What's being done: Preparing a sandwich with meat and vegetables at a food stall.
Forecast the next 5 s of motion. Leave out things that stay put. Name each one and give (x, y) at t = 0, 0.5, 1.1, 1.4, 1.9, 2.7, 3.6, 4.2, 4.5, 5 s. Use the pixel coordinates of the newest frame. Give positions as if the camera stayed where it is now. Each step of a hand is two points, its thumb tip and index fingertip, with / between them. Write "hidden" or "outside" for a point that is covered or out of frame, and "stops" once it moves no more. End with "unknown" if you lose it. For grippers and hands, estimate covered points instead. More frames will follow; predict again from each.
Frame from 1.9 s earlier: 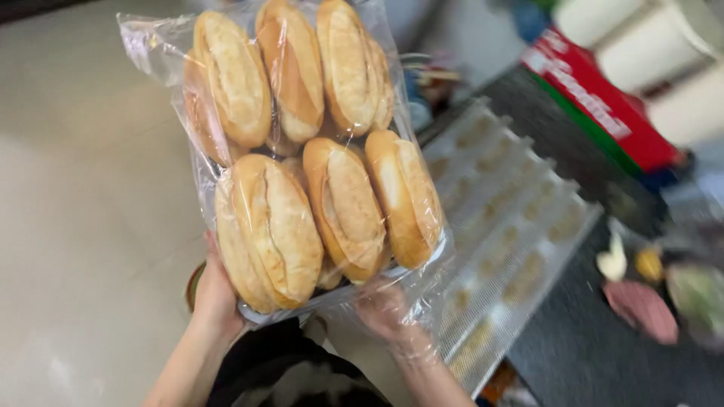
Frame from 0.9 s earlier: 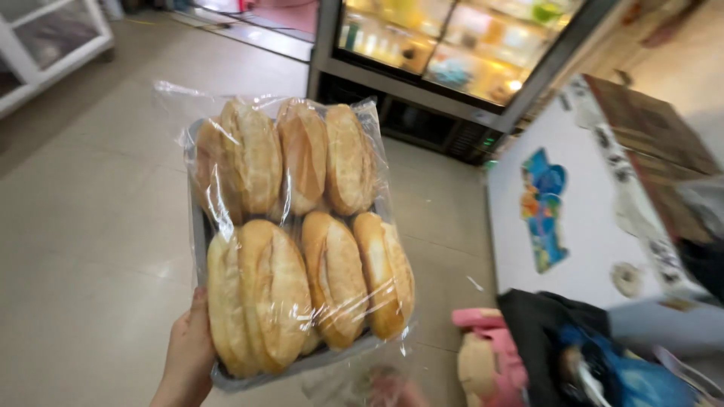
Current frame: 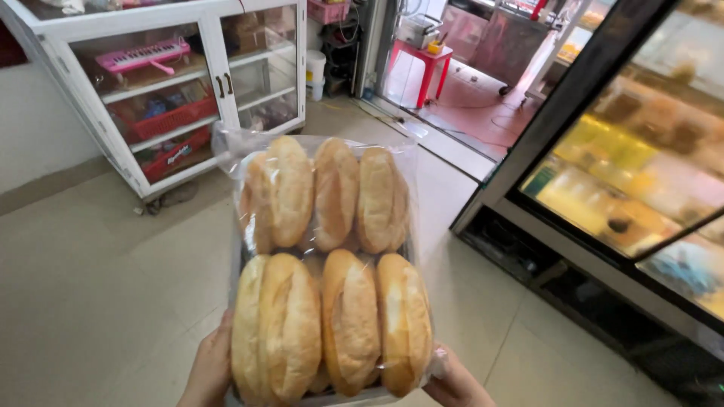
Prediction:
tray of plastic-bagged bread rolls: (328, 260) (354, 117) (441, 76) (452, 60) (492, 35) (514, 3) outside outside outside outside
left hand: (227, 315)/(255, 322) (279, 177)/(293, 184) (382, 115)/(385, 118) (402, 98)/(402, 102) (460, 40)/(460, 49) (483, 19)/(484, 25) (474, 18)/(476, 22) unknown
right hand: (413, 340)/(400, 330) (411, 174)/(393, 176) (480, 115)/(466, 113) (485, 92)/(474, 92) (518, 65)/(508, 67) (533, 29)/(526, 31) (527, 1)/(521, 2) outside outside outside

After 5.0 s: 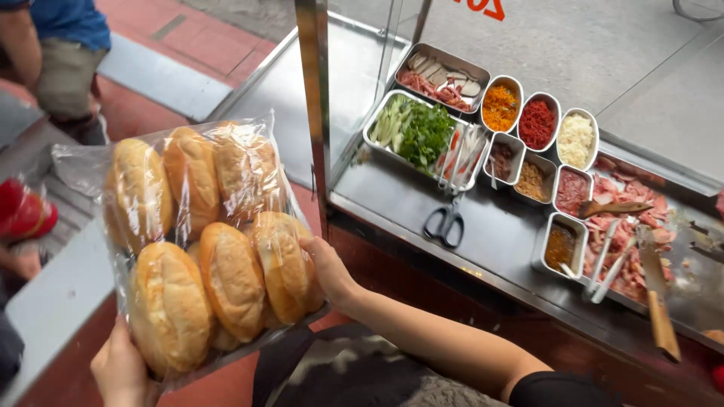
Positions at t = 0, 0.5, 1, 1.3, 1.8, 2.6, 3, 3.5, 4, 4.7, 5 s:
tray of plastic-bagged bread rolls: (209, 240) (235, 75) (291, 69) (296, 71) (315, 70) hidden hidden hidden hidden hidden hidden
left hand: (119, 315)/(144, 313) (196, 112)/(205, 126) (261, 103)/(265, 119) (256, 101)/(245, 108) (317, 238)/(330, 202) outside outside outside unknown
right hand: (305, 240)/(282, 245) (302, 139)/(300, 148) (320, 143)/(334, 149) (300, 180)/(302, 175) (454, 324)/(458, 317) outside outside outside unknown

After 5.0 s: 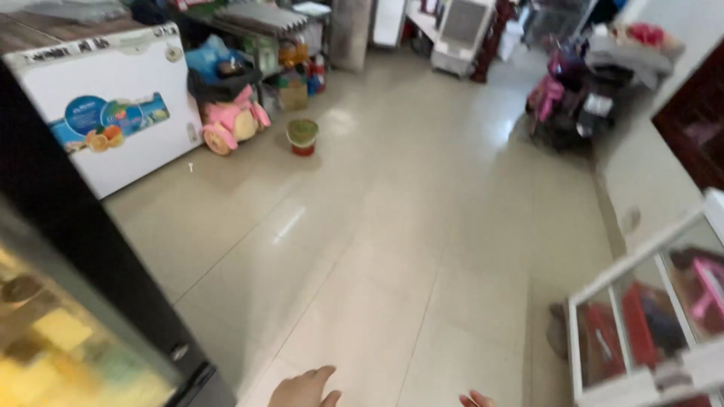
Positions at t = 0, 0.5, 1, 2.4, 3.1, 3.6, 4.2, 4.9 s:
stainless steel cabinet door: (351, 32) (351, 32) (351, 32) (351, 32) (351, 32) (351, 32) (351, 32) outside
left hand: (334, 391)/(329, 370) (323, 227)/(319, 222) (388, 142)/(389, 137) (415, 70)/(412, 73) (415, 37)/(414, 39) (406, 48)/(407, 51) (388, 11)/(386, 12) (368, 4)/(366, 5)

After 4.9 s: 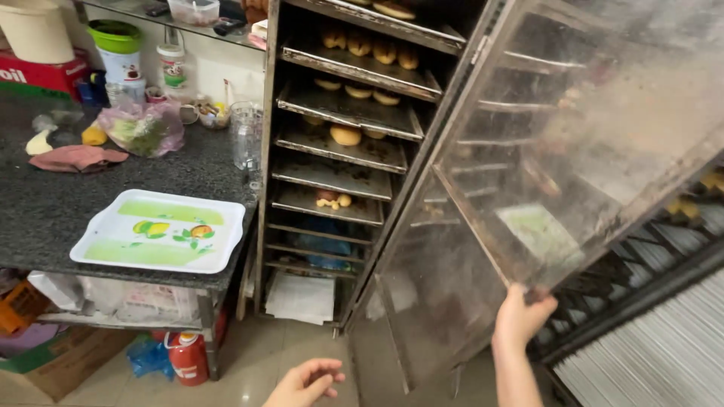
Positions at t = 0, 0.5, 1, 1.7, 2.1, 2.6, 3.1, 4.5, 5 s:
stainless steel cabinet door: (520, 187) (389, 158) (364, 142) (355, 157) (347, 132) (370, 140) stops
left hand: (328, 378)/(338, 367) (302, 267)/(313, 279) (260, 223)/(262, 222) (280, 207)/(254, 186) (279, 206)/(263, 189) unknown
right hand: (518, 284)/(535, 289) (314, 213)/(349, 188) (264, 130)/(275, 99) (295, 123)/(282, 103) (288, 120)/(281, 100) (335, 220)/(338, 202) outside (671, 231)/(653, 231) (669, 223)/(654, 224)

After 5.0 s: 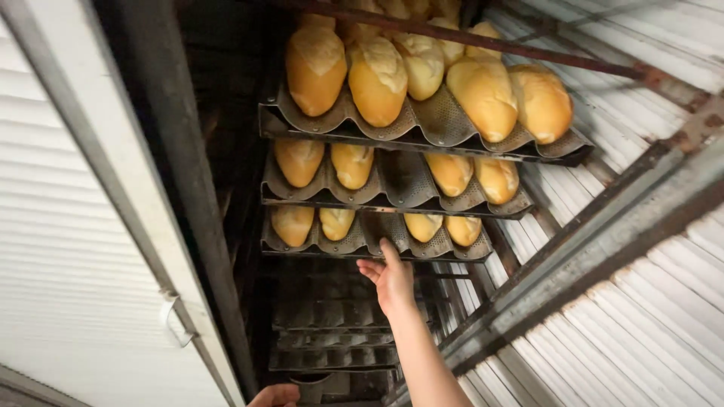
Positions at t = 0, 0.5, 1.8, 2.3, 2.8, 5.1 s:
perforated baking tray of bread rolls: (373, 230) (365, 231) (381, 394) (390, 394) (380, 385) outside
left hand: (293, 396)/(296, 381) outside outside outside outside outside
right hand: (384, 242)/(377, 242) (370, 306)/(361, 300) outside outside outside outside

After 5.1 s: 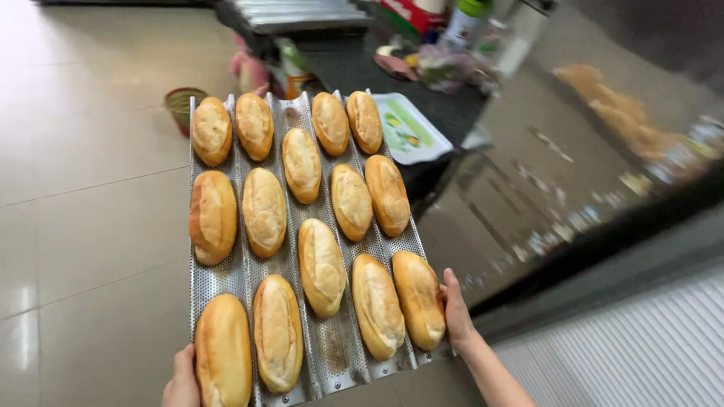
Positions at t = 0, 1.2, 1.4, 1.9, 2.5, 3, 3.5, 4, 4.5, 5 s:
perforated baking tray of bread rolls: (308, 226) (281, 237) (271, 214) (245, 135) (227, 121) (235, 121) stops
left hand: (180, 386)/(198, 380) (159, 400)/(202, 373) (140, 349)/(186, 335) (90, 136)/(129, 153) (81, 103)/(77, 138) outside/(2, 200) outside outside outside outside
right hand: (449, 270)/(411, 283) (430, 248)/(397, 265) (413, 235)/(382, 253) (337, 209)/(314, 220) (281, 203)/(280, 232) (265, 256)/(263, 254) (93, 273)/(93, 269) outside outside outside

